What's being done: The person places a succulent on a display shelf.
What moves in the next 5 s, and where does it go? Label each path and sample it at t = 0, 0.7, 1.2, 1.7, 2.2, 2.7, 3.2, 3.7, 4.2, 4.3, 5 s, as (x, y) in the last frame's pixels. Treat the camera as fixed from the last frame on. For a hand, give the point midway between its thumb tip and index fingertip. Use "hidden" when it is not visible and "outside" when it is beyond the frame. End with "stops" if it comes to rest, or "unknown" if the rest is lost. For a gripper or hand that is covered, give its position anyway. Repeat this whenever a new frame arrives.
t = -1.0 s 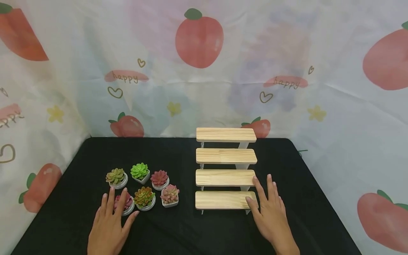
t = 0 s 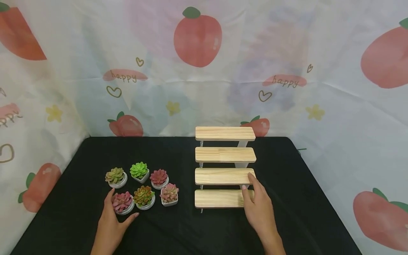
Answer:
pink succulent in round white pot: (124, 203) (124, 203) (123, 203) (123, 203) (119, 200) (120, 191) (123, 187) (136, 179) (149, 171) (152, 170) (166, 159)
left hand: (132, 200) (131, 201) (132, 200) (132, 200) (128, 197) (128, 188) (133, 186) (146, 177) (158, 170) (161, 169) (175, 158)

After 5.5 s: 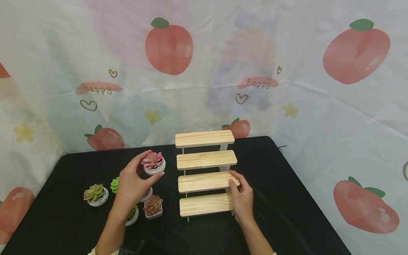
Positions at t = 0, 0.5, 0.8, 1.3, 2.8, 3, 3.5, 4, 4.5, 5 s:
pink succulent in round white pot: (154, 162) (159, 156) (160, 151) (166, 146) (181, 142) (182, 141) (183, 139) (184, 137) (186, 134) (186, 133)
left hand: (164, 162) (169, 156) (171, 151) (177, 146) (191, 142) (192, 141) (193, 140) (194, 138) (195, 135) (196, 134)

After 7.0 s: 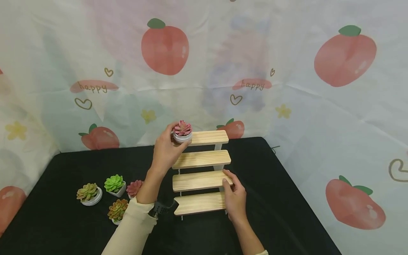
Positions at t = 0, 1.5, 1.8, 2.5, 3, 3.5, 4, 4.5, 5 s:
left hand: (192, 131) (189, 133) (184, 136) (170, 155) (163, 169) (150, 180) (135, 190) (128, 198) (128, 201)

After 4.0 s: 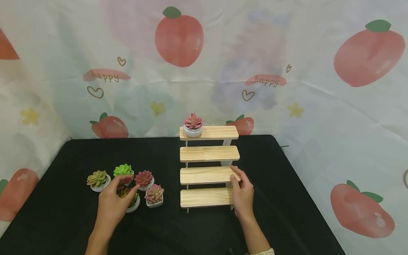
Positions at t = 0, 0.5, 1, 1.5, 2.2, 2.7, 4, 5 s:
orange-green succulent in round white pot: (129, 200) (129, 200) (129, 200) (128, 200) (128, 200) (129, 200) (132, 189) (145, 178)
left hand: (143, 181) (137, 188) (136, 191) (138, 194) (139, 200) (138, 200) (140, 189) (151, 179)

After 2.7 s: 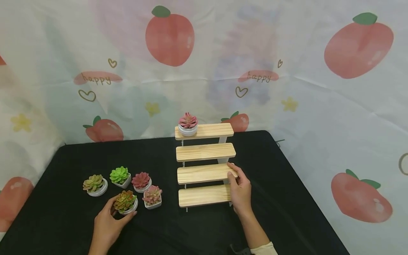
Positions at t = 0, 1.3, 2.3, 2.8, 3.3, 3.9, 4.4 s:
orange-green succulent in round white pot: (126, 203) (128, 192) (140, 181) (149, 176) (154, 172) (162, 166) (167, 162)
left hand: (137, 202) (138, 191) (149, 180) (158, 176) (162, 174) (170, 167) (175, 164)

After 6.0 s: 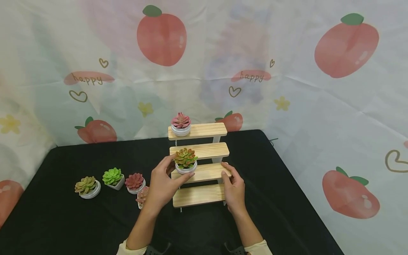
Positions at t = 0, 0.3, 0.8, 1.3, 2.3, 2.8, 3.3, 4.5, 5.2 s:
orange-green succulent in round white pot: (186, 161) (188, 160) (194, 156) (200, 153) (207, 145) (208, 137) (211, 135) (214, 129) (215, 126)
left hand: (195, 163) (198, 162) (203, 157) (208, 154) (215, 147) (216, 139) (218, 136) (221, 130) (222, 126)

